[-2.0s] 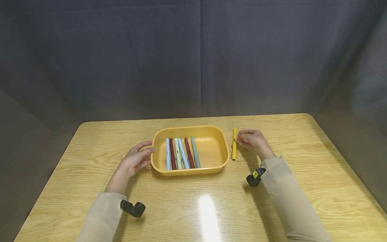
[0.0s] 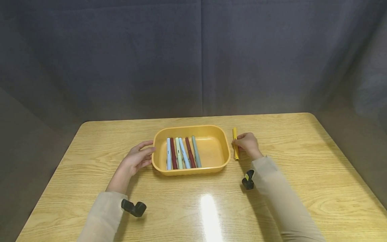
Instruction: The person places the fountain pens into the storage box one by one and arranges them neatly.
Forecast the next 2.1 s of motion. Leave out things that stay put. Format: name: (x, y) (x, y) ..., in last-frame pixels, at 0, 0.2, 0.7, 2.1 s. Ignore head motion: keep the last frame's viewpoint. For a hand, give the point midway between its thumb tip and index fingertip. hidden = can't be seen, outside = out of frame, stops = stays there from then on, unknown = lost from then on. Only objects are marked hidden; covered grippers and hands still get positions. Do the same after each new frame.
yellow fountain pen: (236, 143) (235, 143) (235, 142) (238, 127)
right hand: (233, 140) (233, 140) (233, 139) (236, 124)

